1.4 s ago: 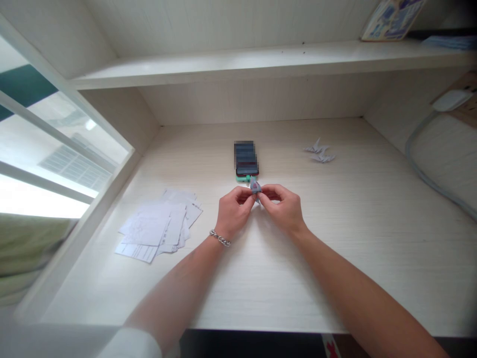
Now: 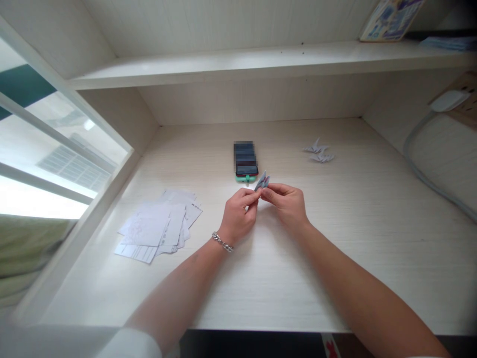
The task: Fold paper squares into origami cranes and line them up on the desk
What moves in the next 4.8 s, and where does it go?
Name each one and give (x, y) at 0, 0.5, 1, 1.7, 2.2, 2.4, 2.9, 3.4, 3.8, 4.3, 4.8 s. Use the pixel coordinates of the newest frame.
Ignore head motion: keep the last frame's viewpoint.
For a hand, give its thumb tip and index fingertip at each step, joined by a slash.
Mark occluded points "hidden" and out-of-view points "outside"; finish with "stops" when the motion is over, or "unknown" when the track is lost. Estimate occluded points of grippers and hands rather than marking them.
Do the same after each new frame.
partly folded blue-and-white origami paper: (262, 184) (262, 188) (262, 188) (259, 189) (258, 190) (257, 191) (257, 194) stops
left hand: (259, 201)/(269, 192) (261, 199)/(257, 194) (260, 199)/(261, 192) (258, 196)/(258, 192) (258, 196)/(256, 190) (257, 195)/(258, 192) (256, 195)/(252, 187) (256, 195)/(255, 190) (256, 194)/(255, 193) stops
right hand: (263, 192)/(263, 186) (265, 189)/(263, 187) (263, 191)/(263, 188) (261, 192)/(258, 191) stops

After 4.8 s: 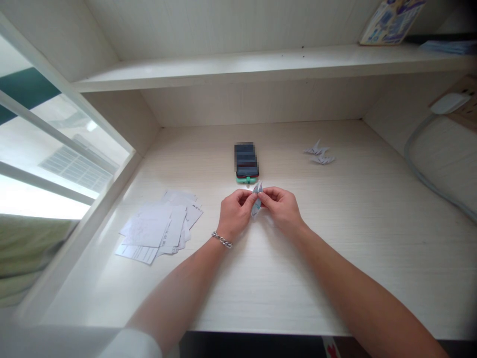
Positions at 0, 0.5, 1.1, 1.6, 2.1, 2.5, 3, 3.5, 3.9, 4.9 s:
left hand: (258, 196)/(257, 197) (256, 195)/(255, 198) (257, 197)/(256, 196) (259, 197)/(256, 198) (258, 198)/(253, 197) (262, 200)/(250, 195) (262, 201)/(251, 192) (262, 201)/(253, 192) stops

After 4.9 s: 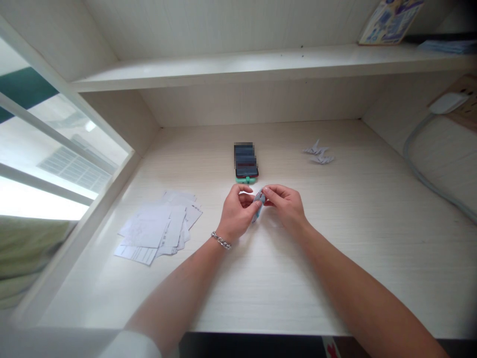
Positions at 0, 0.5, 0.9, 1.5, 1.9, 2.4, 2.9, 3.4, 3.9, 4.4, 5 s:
partly folded blue-and-white origami paper: (259, 202) (257, 209) (255, 211) (255, 210) (255, 209) (255, 206) (257, 202) (257, 209) (258, 209) (256, 203) (251, 198)
left hand: (264, 203)/(252, 193) (263, 208)/(252, 195) (261, 211)/(252, 198) (261, 210)/(252, 198) (261, 209)/(252, 198) (261, 206)/(251, 195) (261, 205)/(253, 195) (264, 205)/(251, 194) (265, 208)/(254, 196) (260, 202)/(248, 191) (254, 195)/(243, 187)
right hand: (266, 189)/(261, 192) (265, 197)/(262, 196) (265, 202)/(262, 201) (267, 198)/(263, 201) (267, 198)/(262, 200) (266, 192)/(263, 196) (262, 194)/(260, 197) (259, 197)/(259, 196) (260, 198)/(260, 200) (260, 193)/(259, 199) (252, 202)/(256, 204)

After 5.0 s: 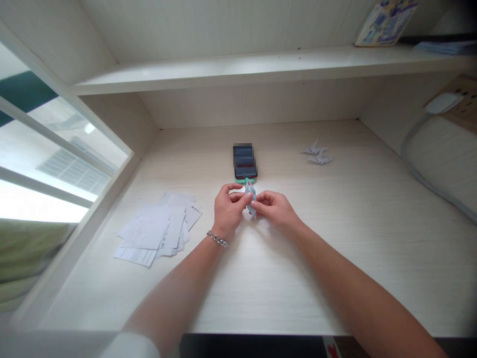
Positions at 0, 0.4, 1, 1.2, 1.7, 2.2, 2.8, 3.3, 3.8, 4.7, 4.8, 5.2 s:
partly folded blue-and-white origami paper: (250, 199) (248, 201) (252, 197) (254, 195) (262, 197) (259, 197) (257, 198) stops
left hand: (253, 195)/(242, 188) (254, 198)/(241, 187) (250, 192)/(248, 193) (250, 192)/(247, 196) (261, 202)/(260, 205) (257, 200)/(256, 198) (256, 200)/(251, 195) (256, 201)/(252, 196) (257, 202)/(252, 199) stops
right hand: (251, 202)/(255, 205) (248, 208)/(252, 209) (257, 199)/(258, 202) (261, 193)/(261, 195) (270, 185)/(267, 185) (259, 195)/(258, 197) (259, 196)/(262, 191) (257, 200)/(260, 195) (258, 202)/(258, 198) (260, 204)/(259, 198) (260, 203)/(259, 198) (261, 198)/(258, 199)

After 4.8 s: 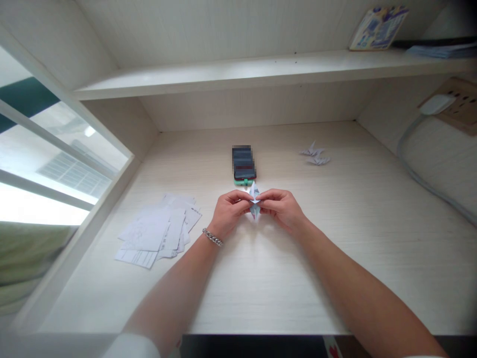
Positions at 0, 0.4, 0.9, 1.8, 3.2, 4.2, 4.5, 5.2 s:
left hand: (254, 202)/(253, 200) (253, 204)/(253, 201) (254, 202)/(253, 197) (254, 199)/(243, 194) (253, 199)/(248, 190) (253, 205)/(253, 202) (252, 203)/(254, 198) (255, 205)/(248, 197)

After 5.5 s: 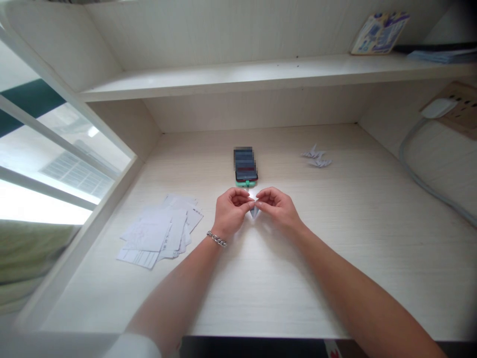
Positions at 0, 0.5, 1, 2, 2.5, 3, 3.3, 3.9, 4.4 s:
partly folded blue-and-white origami paper: (254, 208) (257, 199) (257, 202) (251, 196) (253, 196) (253, 196) (254, 197) stops
left hand: (257, 204)/(248, 196) (259, 203)/(257, 200) (257, 202)/(257, 204) (252, 199)/(246, 193) (255, 202)/(251, 196) stops

